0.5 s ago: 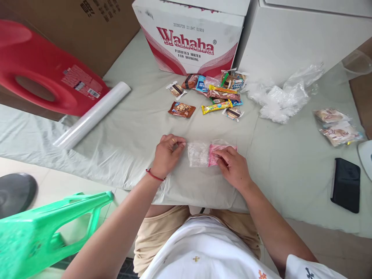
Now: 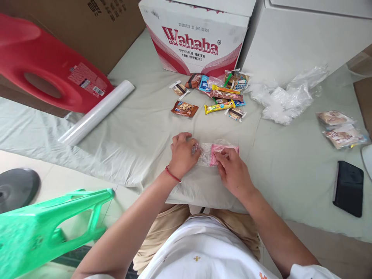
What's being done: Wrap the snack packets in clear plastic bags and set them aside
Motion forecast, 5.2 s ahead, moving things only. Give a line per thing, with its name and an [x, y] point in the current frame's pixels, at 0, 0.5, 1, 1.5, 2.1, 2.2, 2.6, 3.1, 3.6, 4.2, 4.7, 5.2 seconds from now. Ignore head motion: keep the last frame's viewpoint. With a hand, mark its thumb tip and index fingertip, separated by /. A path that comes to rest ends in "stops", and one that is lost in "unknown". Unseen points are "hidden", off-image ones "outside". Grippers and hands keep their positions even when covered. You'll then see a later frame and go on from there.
pink snack packet: [224, 154] [227, 153] [228, 149] [229, 153] [226, 153] [225, 153] [225, 152] [228, 158] [267, 155] [333, 113] stops
clear plastic wrap sheet: [211, 153] [224, 155] [227, 150] [229, 153] [226, 153] [225, 153] [225, 152] [228, 158] [267, 155] [333, 113] stops
clear plastic wrap sheet: hidden hidden hidden hidden hidden hidden hidden hidden hidden hidden [282, 87] [271, 116]
left hand: [200, 148]/[197, 148] [222, 146]/[221, 148] [221, 157]/[221, 135] [220, 157]/[228, 150] [217, 161]/[223, 139] [214, 161]/[223, 141] [218, 156]/[219, 147] [226, 155]/[222, 154] [199, 158]/[196, 163] [153, 162]/[150, 150] stops
right hand: [220, 162]/[213, 154] [218, 172]/[210, 162] [227, 173]/[220, 156] [230, 178]/[224, 161] [229, 164]/[217, 158] [230, 163]/[218, 157] [237, 149]/[228, 144] [237, 160]/[233, 149] [276, 154]/[274, 150] [339, 93]/[337, 88] [290, 78]/[289, 74] [270, 113]/[271, 117]

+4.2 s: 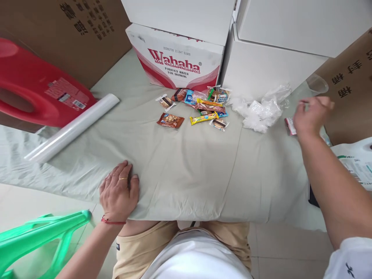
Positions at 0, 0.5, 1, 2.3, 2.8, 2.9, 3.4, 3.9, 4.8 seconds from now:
clear plastic wrap sheet: hidden [257, 101] [249, 126] [230, 148] [225, 149] [224, 150] [231, 154] [234, 147] [217, 146]
left hand: [137, 176]/[135, 163] [138, 176]/[135, 164] [137, 176]/[134, 165] [222, 144]/[219, 149] [223, 142]/[217, 148] [225, 144]/[219, 148] [216, 143]/[211, 141] [224, 144]/[222, 156] [187, 149]/[181, 152]
right hand: [301, 106]/[299, 101] [261, 94]/[261, 90] [247, 124]/[249, 127] [237, 144]/[236, 146] [230, 157]/[231, 149] [229, 155]/[226, 155] [243, 146]/[242, 148] [245, 146]/[244, 147] [245, 143]/[248, 144]

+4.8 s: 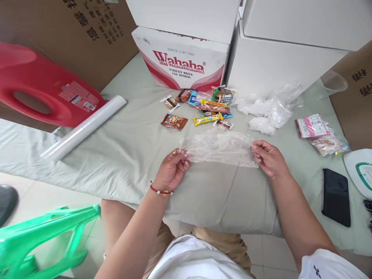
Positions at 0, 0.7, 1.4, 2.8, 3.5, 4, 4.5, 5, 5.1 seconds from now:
clear plastic wrap sheet: [220, 148] [214, 159] [227, 172] [215, 166] [215, 165] [220, 159] [208, 161] stops
left hand: [189, 151]/[183, 154] [191, 164]/[183, 141] [208, 156]/[207, 161] [190, 151]/[189, 163] [185, 154]/[185, 159] [205, 148]/[207, 146] [196, 155]/[191, 140] [187, 153]/[188, 140] [186, 151]/[187, 140]
right hand: [250, 147]/[253, 148] [213, 155]/[207, 155] [252, 190]/[245, 188] [232, 148]/[234, 143] [205, 155]/[200, 146] [197, 157]/[193, 144] [228, 152]/[229, 144] [233, 144]/[233, 135] [229, 147]/[229, 136]

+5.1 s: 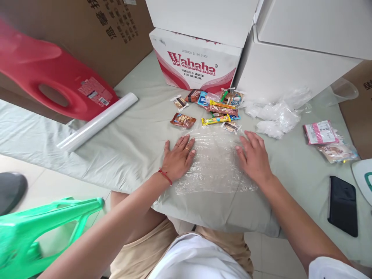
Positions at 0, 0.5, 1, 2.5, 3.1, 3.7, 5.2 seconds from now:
clear plastic wrap sheet: [215, 161] [218, 166] [212, 166] [209, 170] stops
pink and orange cracker packet: hidden hidden hidden [206, 104] [207, 162] [216, 155] [206, 161]
right hand: [236, 148]/[236, 138] [185, 235]/[179, 207] [225, 136]/[220, 135] [211, 103]/[211, 106] [220, 152]/[218, 147] [217, 160]/[213, 150] [206, 168]/[202, 156]

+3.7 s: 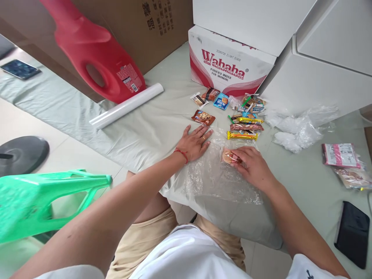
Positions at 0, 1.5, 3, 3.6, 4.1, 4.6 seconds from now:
pink and orange cracker packet: [231, 157] [220, 161] stops
brown cookie packet: [211, 94] [211, 94] [211, 94] [210, 98] [277, 159] [260, 133]
right hand: [232, 162]/[229, 151] [219, 168]/[217, 155] [243, 122]/[242, 120] [212, 96]/[209, 93] [282, 158]/[282, 156] [272, 131]/[269, 131]

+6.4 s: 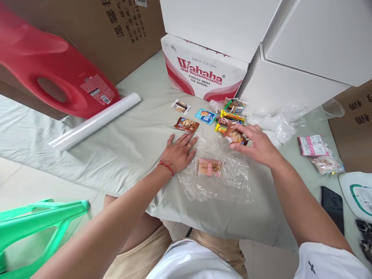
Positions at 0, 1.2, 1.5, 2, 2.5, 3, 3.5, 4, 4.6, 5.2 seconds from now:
clear plastic wrap sheet: [214, 172] [214, 172] [214, 172] [214, 172] [214, 172] [214, 172] [213, 172] [212, 161] [216, 163] [211, 159]
brown cookie packet: [236, 136] [209, 165] [216, 166] [216, 165] [231, 156] [209, 162] stops
left hand: [195, 149]/[198, 138] [195, 149]/[198, 138] [196, 149]/[198, 138] [196, 149]/[198, 138] [197, 149]/[199, 138] [194, 148]/[198, 136] [186, 174]/[190, 154] [187, 180]/[205, 164] [190, 176]/[190, 179] [183, 165]/[183, 169]
right hand: [231, 145]/[232, 127] [209, 174]/[205, 155] [220, 173]/[211, 157] [218, 172]/[213, 157] [234, 164]/[226, 147] [212, 174]/[208, 152] [233, 194]/[225, 192] [231, 157]/[226, 158] [227, 148]/[227, 150] [237, 157]/[236, 159]

